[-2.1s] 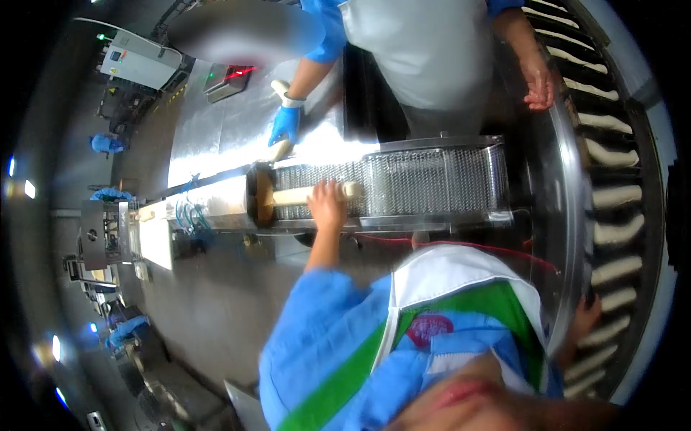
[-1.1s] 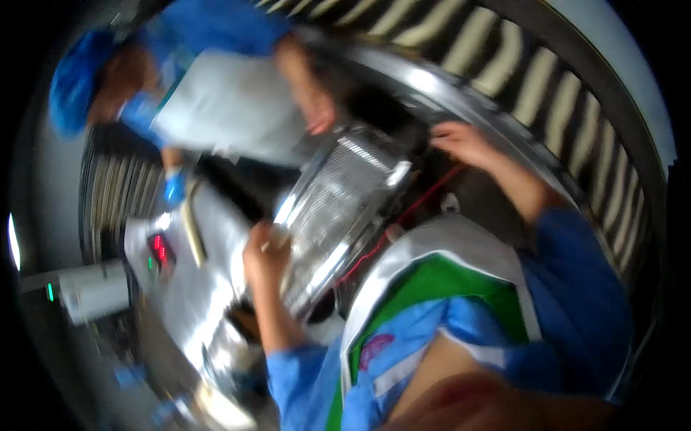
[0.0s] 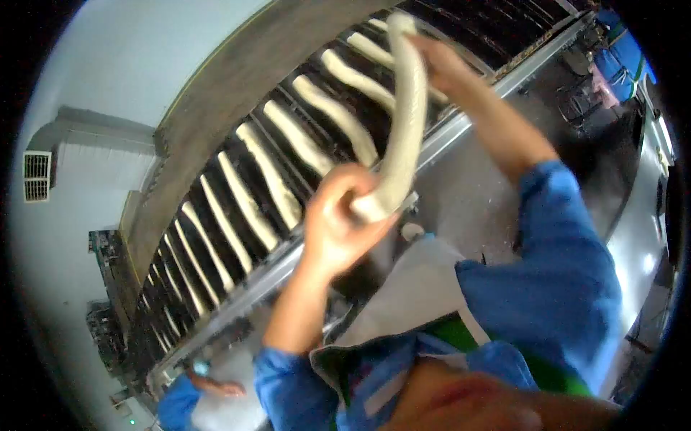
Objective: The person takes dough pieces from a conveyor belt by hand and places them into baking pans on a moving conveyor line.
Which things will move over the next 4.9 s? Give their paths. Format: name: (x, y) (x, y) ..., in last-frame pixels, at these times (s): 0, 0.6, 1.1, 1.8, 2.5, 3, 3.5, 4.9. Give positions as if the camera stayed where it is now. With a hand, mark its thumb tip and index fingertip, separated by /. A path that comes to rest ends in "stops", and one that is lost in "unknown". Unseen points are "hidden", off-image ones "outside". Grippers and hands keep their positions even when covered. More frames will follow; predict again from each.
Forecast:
long pale dough roll: (408, 121) (445, 26) hidden hidden hidden hidden hidden hidden
long pale dough roll: hidden hidden (326, 423) (325, 404) (322, 425) outside (357, 423) (508, 13)
left hand: (393, 215)/(372, 185) (340, 217)/(334, 197) (318, 347)/(310, 348) (355, 423)/(345, 426) (353, 426)/outside outside outside outside
right hand: (406, 31)/(395, 39) (478, 65)/(479, 54) (492, 56)/(497, 52) (293, 367)/(282, 375) (299, 382)/(296, 385) (346, 414)/(345, 416) (333, 405)/(330, 407) (580, 65)/(583, 49)

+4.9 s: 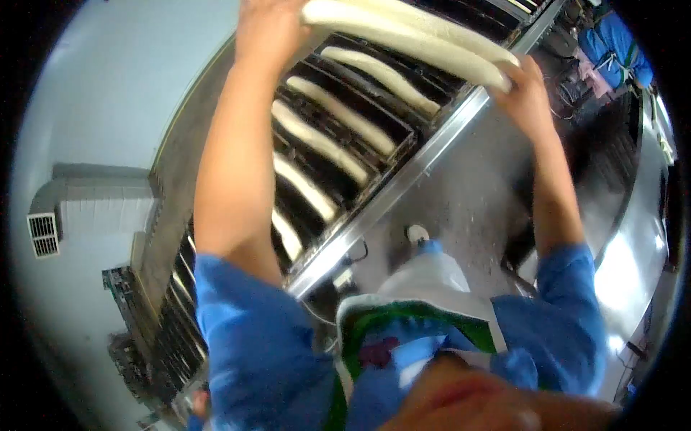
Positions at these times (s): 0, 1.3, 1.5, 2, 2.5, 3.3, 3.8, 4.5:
long pale dough roll: (405, 42) (426, 36) hidden hidden hidden hidden hidden hidden
long pale dough roll: hidden hidden hidden outside outside outside outside (307, 426)
left hand: (306, 27)/(312, 1) (291, 351)/(276, 350) (323, 382)/(313, 382) (360, 430)/outside outside outside outside (334, 424)/(322, 430)
right hand: (494, 85)/(498, 62) (465, 40)/(464, 33) (374, 93)/(368, 86) (291, 375)/(285, 378) (316, 417)/(313, 423) (314, 422)/(318, 419) (316, 409)/(313, 414) (286, 396)/(283, 398)

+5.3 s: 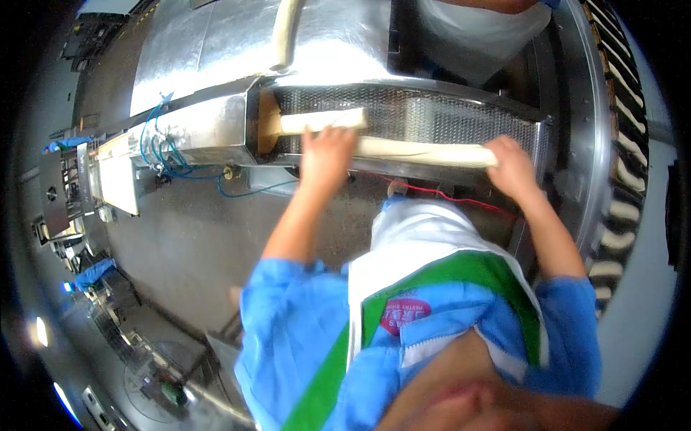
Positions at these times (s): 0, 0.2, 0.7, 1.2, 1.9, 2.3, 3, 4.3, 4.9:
long pale dough roll: (418, 153) (348, 159) (355, 150) (387, 152) (478, 298) (445, 421) outside (470, 422) hidden
long pale dough roll: (322, 121) (322, 121) (297, 134) (365, 102) (508, 368) outside outside outside hidden
left hand: (342, 147)/(349, 136) (270, 172)/(273, 161) (284, 155)/(288, 145) (317, 147)/(323, 136) (475, 283)/(489, 277) (473, 426)/(472, 430) outside (504, 385)/(511, 376) (325, 320)/(321, 313)
right hand: (494, 167)/(488, 149) (425, 164)/(415, 147) (431, 160)/(425, 146) (459, 159)/(451, 144) (473, 327)/(481, 319) (412, 430)/outside outside outside (504, 387)/(510, 386)

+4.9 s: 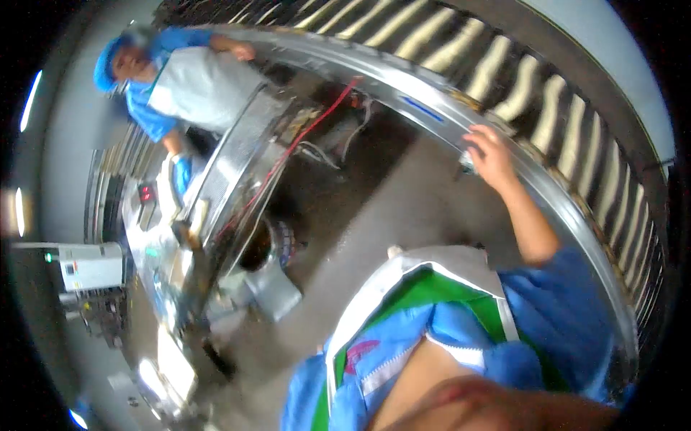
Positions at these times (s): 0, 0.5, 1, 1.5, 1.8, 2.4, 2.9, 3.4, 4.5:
long pale dough roll: hidden hidden hidden hidden hidden hidden (170, 195) (182, 193) (161, 174)
left hand: (328, 332)/(326, 331) (281, 279)/(275, 277) (221, 237)/(214, 237) (195, 227)/(186, 220) (196, 224)/(193, 216) (200, 203)/(199, 200) (207, 192)/(199, 183) (194, 226)/(188, 215) (178, 192)/(174, 195)
right hand: (472, 149)/(468, 137) (275, 129)/(267, 123) (225, 158)/(212, 160) (253, 129)/(246, 121) (270, 116)/(267, 104) (316, 105)/(314, 92) (237, 142)/(230, 138) (218, 177)/(211, 174) (198, 154)/(192, 153)

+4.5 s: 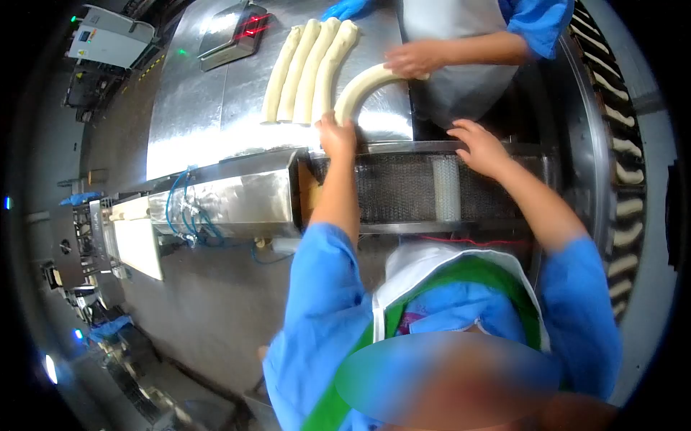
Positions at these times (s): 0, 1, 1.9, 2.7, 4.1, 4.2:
long pale dough roll: (364, 83) (342, 83) stops
long pale dough roll: hidden (386, 192) (415, 206) (482, 216) (403, 233) (409, 232)
long pale dough roll: hidden hidden hidden (360, 217) (393, 209) (400, 209)
left hand: (346, 120)/(332, 113) (358, 209)/(359, 188) (352, 217)/(357, 200) (422, 232)/(426, 215) (333, 244)/(335, 237) (337, 244)/(340, 234)
right hand: (461, 151)/(452, 132) (416, 196)/(407, 183) (461, 222)/(461, 203) (527, 227)/(526, 215) (464, 230)/(458, 215) (469, 230)/(463, 215)

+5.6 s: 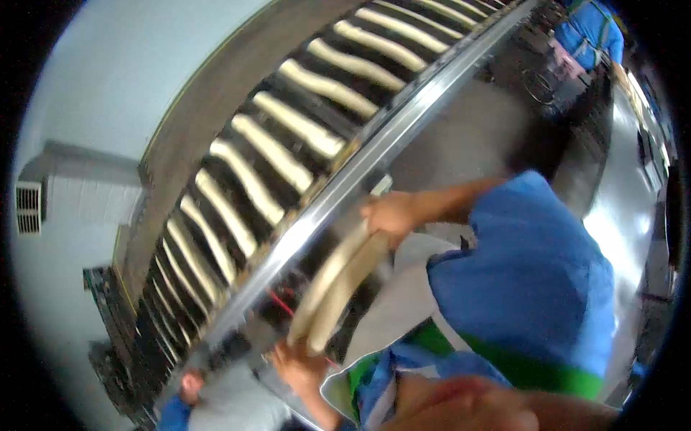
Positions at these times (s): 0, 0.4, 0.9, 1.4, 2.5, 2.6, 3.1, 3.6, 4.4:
long pale dough roll: (345, 291) (402, 188) (387, 264) (384, 397) (352, 358) (357, 343) (451, 244) (537, 77) outside
long pale dough roll: (326, 277) (383, 173) (362, 259) (375, 393) (335, 353) (339, 336) (430, 233) (530, 62) outside
left hand: (312, 352)/(302, 339) (330, 244)/(330, 219) (366, 339)/(355, 328) (416, 419)/(407, 422) (342, 398)/(334, 403) (337, 384)/(330, 389) (403, 297)/(391, 297) (502, 64)/(504, 60) outside
right hand: (395, 246)/(382, 237) (465, 170)/(449, 157) (422, 198)/(403, 195) (365, 365)/(355, 373) (368, 319)/(355, 319) (382, 302)/(371, 299) (489, 202)/(477, 195) (563, 99)/(556, 85) outside

